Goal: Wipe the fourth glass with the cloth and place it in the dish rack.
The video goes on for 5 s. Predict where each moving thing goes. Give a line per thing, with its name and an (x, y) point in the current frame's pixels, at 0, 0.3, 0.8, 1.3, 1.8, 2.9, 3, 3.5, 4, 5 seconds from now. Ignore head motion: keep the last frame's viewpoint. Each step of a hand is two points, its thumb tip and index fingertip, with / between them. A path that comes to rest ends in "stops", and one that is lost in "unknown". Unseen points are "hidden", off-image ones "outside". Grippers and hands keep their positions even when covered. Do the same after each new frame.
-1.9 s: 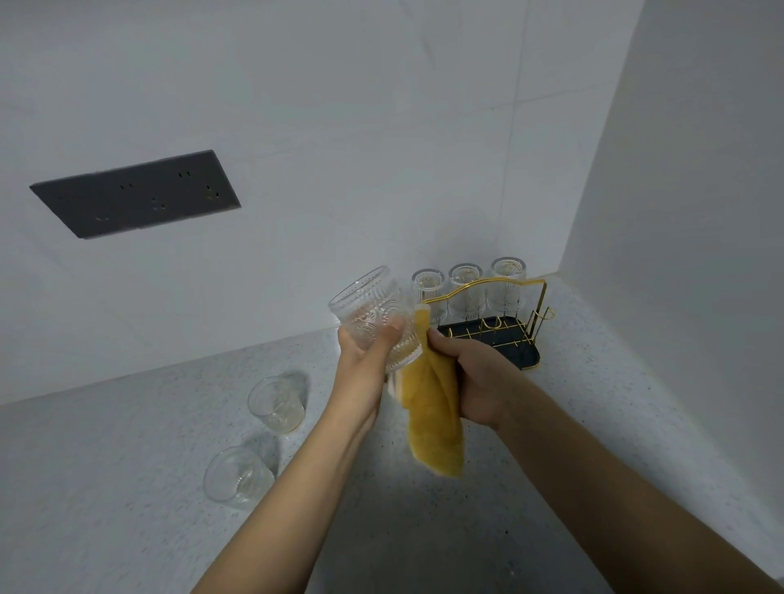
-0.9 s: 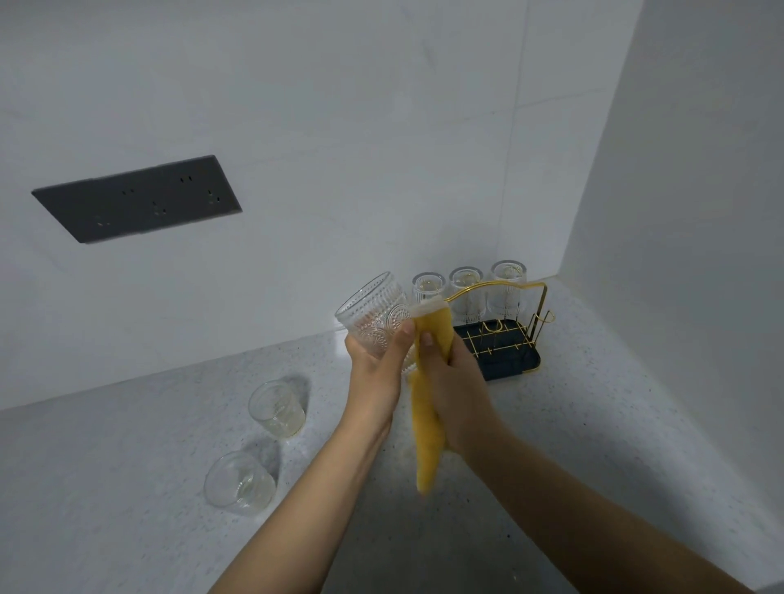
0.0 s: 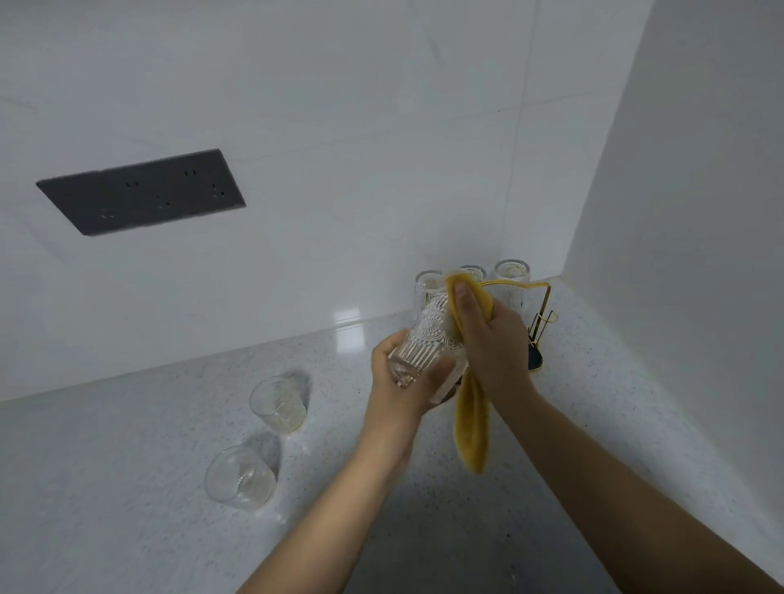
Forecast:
clear patterned glass: (431, 343) (415, 357) (425, 369) (417, 390) (429, 382) (431, 384) (433, 395) (437, 383) (425, 385) (422, 368)
yellow cloth: (472, 386) (469, 377) (470, 388) (442, 394) (447, 405) (449, 454) (447, 413) (451, 423) (460, 438) (474, 414)
left hand: (457, 359)/(417, 336) (414, 365)/(399, 333) (422, 379)/(407, 337) (410, 357)/(433, 379) (414, 344)/(422, 353) (422, 351)/(423, 350) (428, 351)/(430, 370) (425, 345)/(431, 358) (428, 352)/(423, 350) (423, 365)/(415, 332)
right hand: (456, 282)/(460, 326) (439, 324)/(427, 340) (441, 378)/(422, 364) (404, 408)/(405, 427) (420, 414)/(422, 425) (434, 405)/(427, 414) (430, 438)/(440, 452) (430, 414)/(429, 429) (424, 386)/(420, 397) (427, 375)/(422, 385)

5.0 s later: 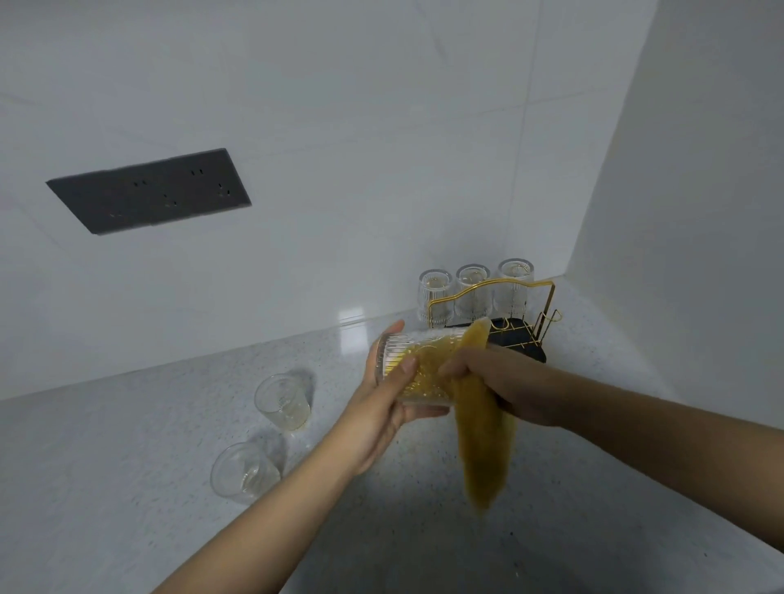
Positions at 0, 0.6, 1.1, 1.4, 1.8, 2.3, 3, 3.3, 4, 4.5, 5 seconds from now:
clear patterned glass: (425, 365) (429, 385) (424, 368) (413, 356) (429, 390) (407, 338) (423, 396) (436, 376) (468, 343) (496, 331) (505, 326)
yellow cloth: (477, 410) (508, 365) (460, 399) (449, 404) (477, 393) (438, 421) (449, 372) (480, 418) (520, 386) (548, 355) (552, 326)
left hand: (426, 362)/(418, 329) (422, 345)/(432, 363) (404, 336)/(419, 348) (415, 347)/(400, 332) (463, 387)/(442, 360) (449, 358)/(392, 308) (448, 386)/(450, 381) (450, 380)/(426, 351) (467, 336)/(466, 333) (512, 316)/(506, 324) (518, 309)/(513, 317)
right hand: (431, 372)/(425, 381) (439, 409)/(435, 393) (416, 384)/(402, 377) (430, 315)/(426, 343) (472, 290)/(460, 325) (433, 337)/(422, 351) (454, 306)/(455, 352) (473, 291)/(466, 340) (529, 268)/(518, 315) (558, 258)/(550, 304) (565, 259)/(557, 299)

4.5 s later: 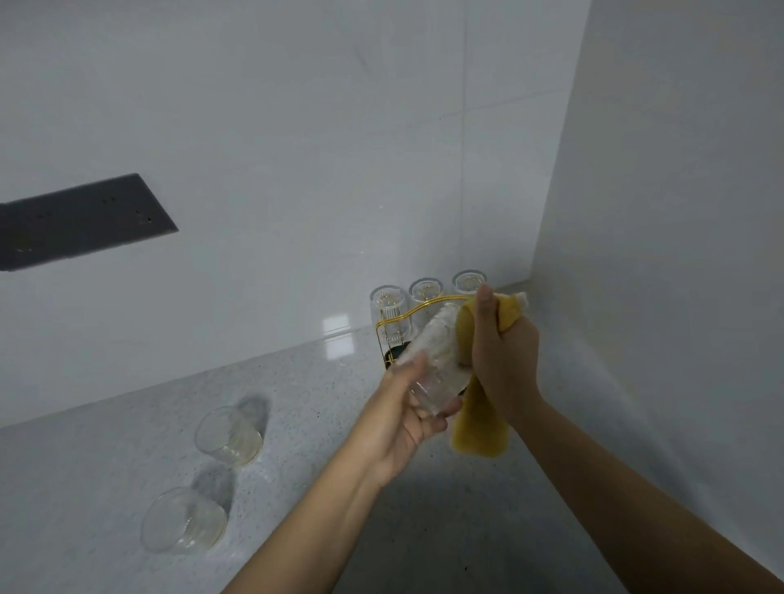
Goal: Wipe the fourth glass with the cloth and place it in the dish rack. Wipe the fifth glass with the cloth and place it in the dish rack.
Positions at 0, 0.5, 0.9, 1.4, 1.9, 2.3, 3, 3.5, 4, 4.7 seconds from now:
clear patterned glass: (436, 359) (450, 351) (423, 354) (401, 340) (405, 358) (406, 369) (406, 370) (413, 365) stops
clear patterned glass: (184, 521) (184, 521) (184, 521) (184, 521) (184, 521) (184, 521) (184, 521) (184, 521) (184, 521) (199, 504)
yellow cloth: (478, 392) (489, 355) (513, 368) (494, 381) (482, 377) (480, 377) (472, 384) (359, 417) (236, 521) (235, 505)
left hand: (433, 354)/(441, 354) (450, 338)/(453, 342) (424, 336)/(408, 338) (421, 328)/(390, 299) (424, 346)/(396, 307) (426, 357)/(392, 325) (413, 354)/(404, 335) (326, 372)/(317, 401) (184, 453)/(199, 460) (207, 526)/(176, 479)
right hand: (485, 284)/(480, 334) (500, 281)/(494, 324) (544, 291)/(526, 324) (513, 304)/(495, 324) (493, 307)/(481, 324) (487, 313)/(476, 324) (478, 317)/(478, 327) (368, 355)/(366, 361) (212, 458)/(242, 444) (218, 452)/(258, 448)

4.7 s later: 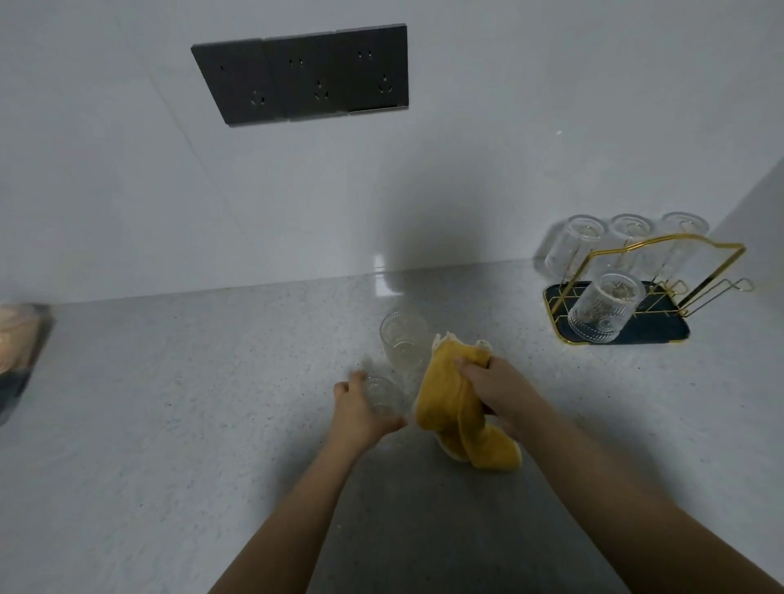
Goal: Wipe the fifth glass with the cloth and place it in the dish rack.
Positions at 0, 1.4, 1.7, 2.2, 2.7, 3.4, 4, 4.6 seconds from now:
clear patterned glass: (383, 396) (450, 326) (462, 301) (487, 303) (466, 283) (497, 305) (501, 298) (467, 298)
yellow cloth: (457, 402) (479, 404) (498, 373) (530, 392) (529, 301) (531, 361) (533, 372) (521, 366)
left hand: (407, 417)/(363, 369) (466, 297)/(450, 305) (494, 333)/(436, 288) (507, 327)/(478, 310) (496, 306)/(501, 290) (488, 309)/(501, 325) (490, 296)/(496, 297) (507, 297)/(492, 271)
right hand: (452, 349)/(466, 354) (512, 299)/(461, 276) (538, 277)/(463, 262) (578, 255)/(543, 223) (545, 291)/(544, 209) (596, 233)/(500, 255) (577, 253)/(546, 223) (543, 296)/(523, 237)

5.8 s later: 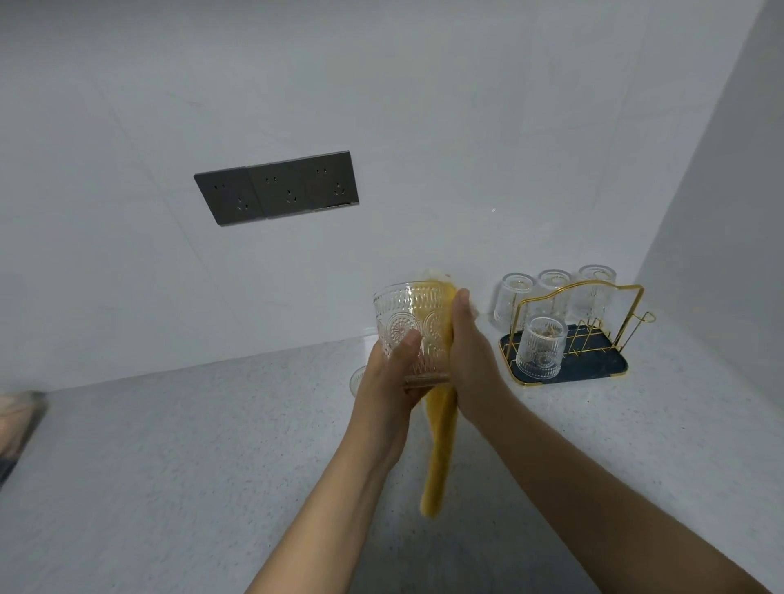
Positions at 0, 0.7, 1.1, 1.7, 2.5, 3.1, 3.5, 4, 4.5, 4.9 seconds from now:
clear patterned glass: (414, 334) (397, 331) (411, 343) (420, 359) (421, 377) (424, 378) (426, 380) (435, 389) (436, 396) (428, 395)
yellow cloth: (442, 398) (422, 422) (437, 401) (460, 355) (469, 395) (459, 415) (455, 420) (466, 414) (469, 417) (470, 381)
left hand: (421, 337)/(433, 322) (410, 327)/(389, 313) (424, 335)/(419, 318) (438, 374)/(422, 333) (428, 366)/(432, 352) (415, 348)/(414, 347) (419, 368)/(411, 346) (435, 385)/(415, 355) (428, 387)/(420, 365) (418, 360)/(442, 381)
right hand: (453, 290)/(413, 296) (429, 324)/(424, 294) (453, 294)/(403, 310) (510, 253)/(453, 252) (420, 397)/(407, 392) (417, 393)/(401, 392) (433, 362)/(418, 361) (434, 370)/(425, 370) (427, 391)/(415, 385) (421, 430)/(415, 424)

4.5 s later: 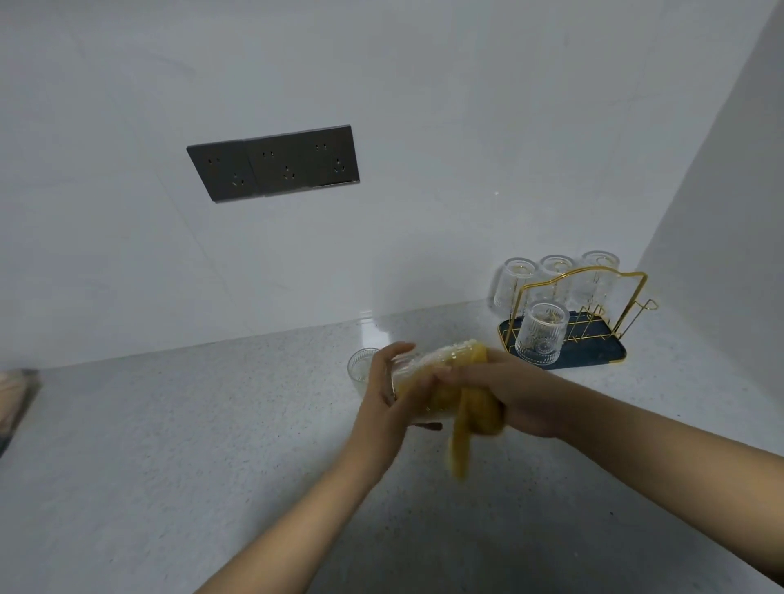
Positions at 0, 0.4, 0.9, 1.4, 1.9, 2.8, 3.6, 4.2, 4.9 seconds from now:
clear patterned glass: (437, 381) (430, 380) (425, 382) (422, 398) (428, 408) (428, 384) (407, 342) (401, 329) (440, 379)
yellow cloth: (472, 402) (473, 366) (477, 370) (463, 391) (498, 368) (471, 422) (443, 424) (431, 423) (474, 371)
left hand: (430, 372)/(422, 349) (420, 343)/(444, 365) (417, 340)/(449, 376) (417, 358)/(457, 388) (433, 373)/(451, 402) (426, 362)/(418, 360) (436, 335)/(430, 330) (433, 321)/(387, 307) (461, 351)/(464, 351)
right hand: (430, 375)/(417, 369) (423, 415)/(415, 408) (426, 420)/(412, 404) (426, 434)/(424, 428) (457, 469)/(440, 461) (426, 410)/(414, 399) (465, 310)/(441, 298) (467, 330)/(416, 329) (490, 296)/(436, 314)

